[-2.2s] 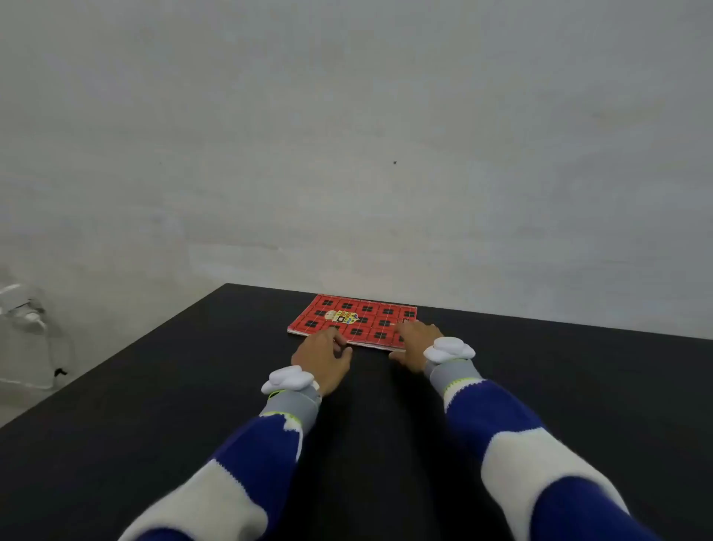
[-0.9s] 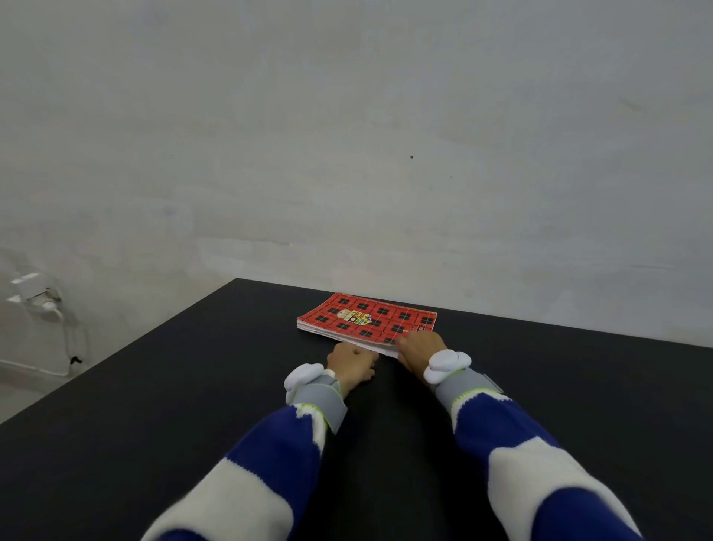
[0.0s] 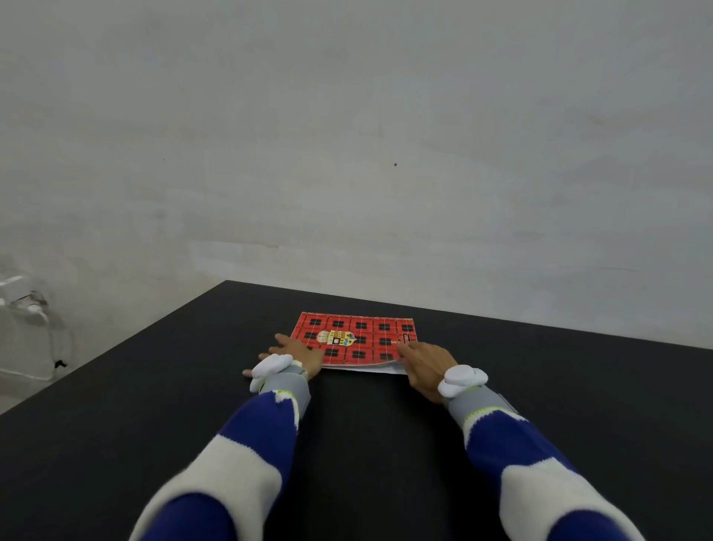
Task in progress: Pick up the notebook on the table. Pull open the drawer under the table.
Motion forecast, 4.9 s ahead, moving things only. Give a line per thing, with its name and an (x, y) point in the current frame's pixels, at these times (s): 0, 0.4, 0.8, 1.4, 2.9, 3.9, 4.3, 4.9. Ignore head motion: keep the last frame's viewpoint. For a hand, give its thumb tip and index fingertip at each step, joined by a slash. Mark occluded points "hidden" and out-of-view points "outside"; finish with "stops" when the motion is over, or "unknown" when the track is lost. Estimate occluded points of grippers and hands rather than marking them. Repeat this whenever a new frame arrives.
red plaid notebook: (354, 339) (355, 341) (356, 344) (360, 354) (528, 387) outside outside outside
left hand: (318, 350)/(276, 337) (320, 347)/(290, 340) (310, 345)/(299, 348) (316, 369)/(319, 362) (465, 367)/(469, 362) (700, 496)/(670, 469) outside outside
right hand: (403, 362)/(397, 355) (381, 356)/(406, 357) (372, 368)/(412, 348) (383, 376)/(423, 352) (608, 383)/(622, 388) outside outside outside

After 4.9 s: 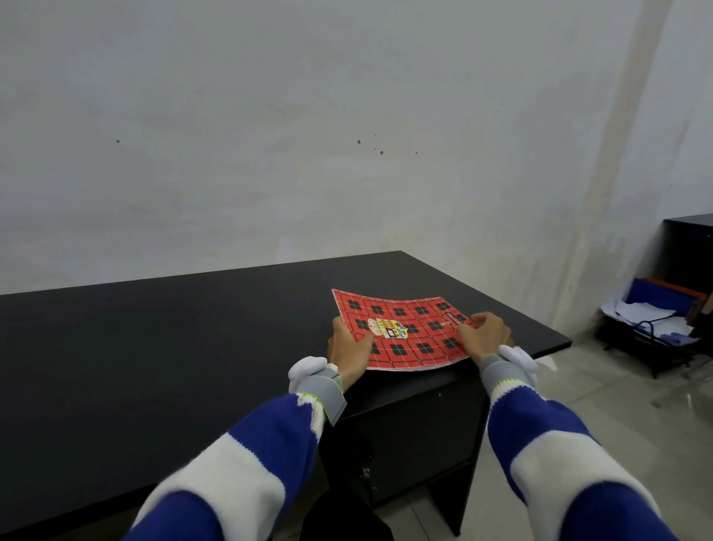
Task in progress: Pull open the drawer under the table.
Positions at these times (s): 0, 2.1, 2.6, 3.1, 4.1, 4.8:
black desk drawer: (418, 408) hidden hidden (421, 409) (469, 415) (481, 432)

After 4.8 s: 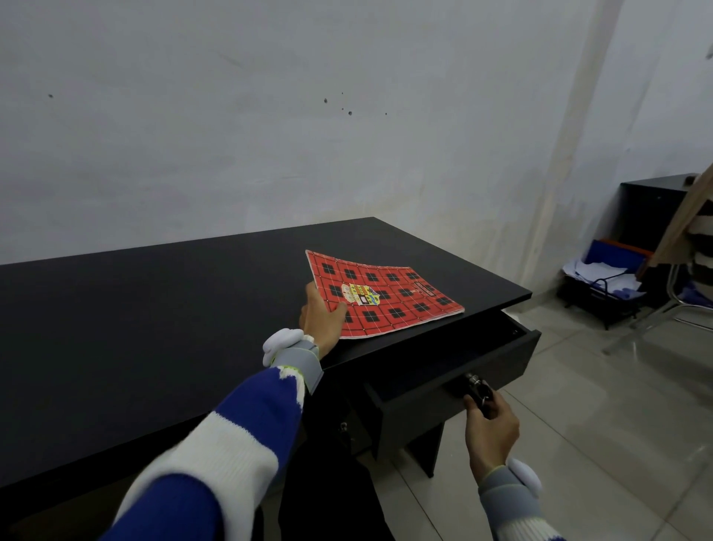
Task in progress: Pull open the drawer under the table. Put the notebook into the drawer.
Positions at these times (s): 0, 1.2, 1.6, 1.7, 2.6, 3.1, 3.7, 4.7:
red plaid notebook: (379, 296) (395, 297) (432, 305) (436, 307) (463, 341) (463, 340) (441, 358) (417, 362)
left hand: (341, 301)/(328, 285) (367, 318)/(343, 290) (394, 329)/(382, 295) (399, 333)/(388, 298) (431, 372)/(432, 364) (416, 373)/(443, 352) (424, 369)/(421, 360) (416, 412)/(344, 372)
right hand: (468, 398)/(483, 384) (483, 320)/(493, 304) (453, 292)/(464, 283) (457, 284)/(468, 281) (493, 311)/(518, 302) (483, 327)/(515, 320) (468, 331)/(495, 321) (463, 344)/(521, 331)

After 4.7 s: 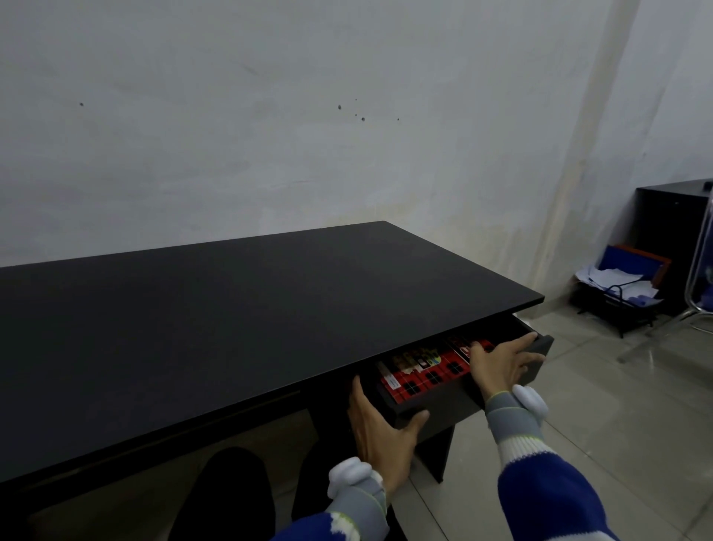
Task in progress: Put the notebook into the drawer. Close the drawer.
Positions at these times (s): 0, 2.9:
black desk drawer: (457, 385) (400, 374)
left hand: (428, 413)/(357, 372) (388, 374)/(384, 377)
right hand: (475, 347)/(533, 335) (418, 339)/(426, 338)

